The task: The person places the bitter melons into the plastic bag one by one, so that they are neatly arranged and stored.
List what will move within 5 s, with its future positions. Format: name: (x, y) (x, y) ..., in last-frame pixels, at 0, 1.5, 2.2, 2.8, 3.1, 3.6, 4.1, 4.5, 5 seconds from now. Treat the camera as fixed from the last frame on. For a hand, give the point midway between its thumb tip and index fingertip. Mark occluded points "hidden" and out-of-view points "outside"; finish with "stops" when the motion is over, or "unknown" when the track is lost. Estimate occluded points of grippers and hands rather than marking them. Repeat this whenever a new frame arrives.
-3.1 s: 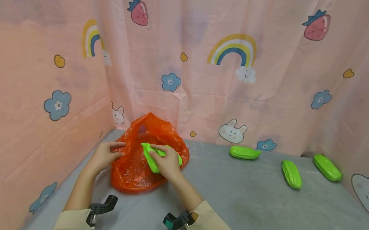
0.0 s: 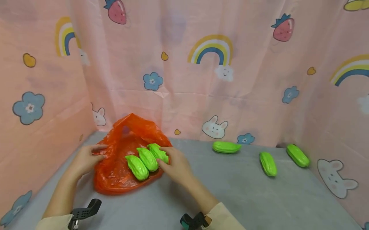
green bitter melon: (268, 164) (268, 164) (268, 164) (269, 163) (266, 160) (264, 164) (265, 162) (261, 154) (247, 154)
right hand: (164, 153) (252, 144) (270, 150) (272, 158) (272, 158) (268, 159) (266, 156) (263, 148) (250, 145)

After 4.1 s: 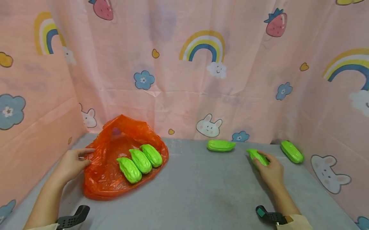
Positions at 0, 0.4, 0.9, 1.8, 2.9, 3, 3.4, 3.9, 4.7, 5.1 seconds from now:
green bitter melon: (259, 160) (255, 152) (242, 152) (211, 146) (159, 147) (156, 147) (145, 150) (139, 153) (135, 157) (135, 157)
right hand: (261, 154) (258, 146) (244, 144) (213, 139) (161, 141) (158, 141) (147, 145) (141, 148) (136, 153) (135, 152)

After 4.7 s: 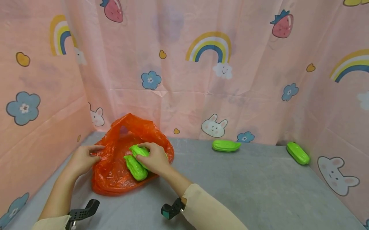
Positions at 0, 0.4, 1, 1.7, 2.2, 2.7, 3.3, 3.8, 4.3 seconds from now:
right hand: (143, 151) (142, 150) (144, 148) (171, 138) (199, 132) (225, 131) (240, 135) (240, 139) (239, 139)

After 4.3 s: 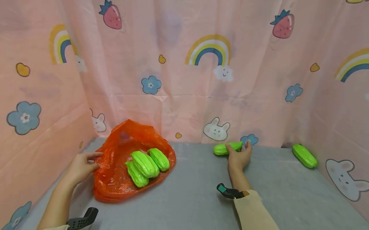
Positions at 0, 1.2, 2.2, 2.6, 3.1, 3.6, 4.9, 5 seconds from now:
green bitter melon: (228, 149) (216, 135) (203, 139) (195, 142) (185, 142) (169, 144) (152, 155) (152, 154)
right hand: (242, 142) (225, 125) (205, 128) (197, 131) (187, 132) (169, 135) (151, 146) (151, 146)

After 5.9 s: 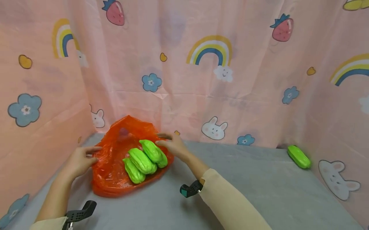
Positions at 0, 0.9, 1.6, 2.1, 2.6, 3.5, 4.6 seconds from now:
green bitter melon: (299, 157) (299, 157) (299, 157) (299, 157) (300, 154) (294, 155) (267, 157)
right hand: (162, 138) (226, 133) (265, 135) (290, 143) (302, 150) (300, 158) (272, 159)

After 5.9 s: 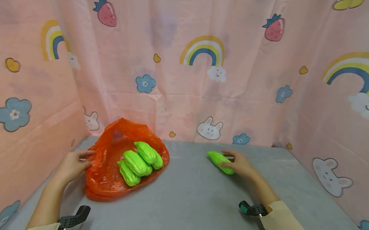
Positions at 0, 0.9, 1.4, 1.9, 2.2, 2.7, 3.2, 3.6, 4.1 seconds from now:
green bitter melon: (221, 162) (214, 160) (201, 151) (180, 144) (169, 141) (152, 144) (142, 146) (139, 148) (138, 149)
right hand: (225, 156) (214, 154) (202, 145) (181, 139) (170, 136) (153, 140) (143, 142) (139, 144) (139, 145)

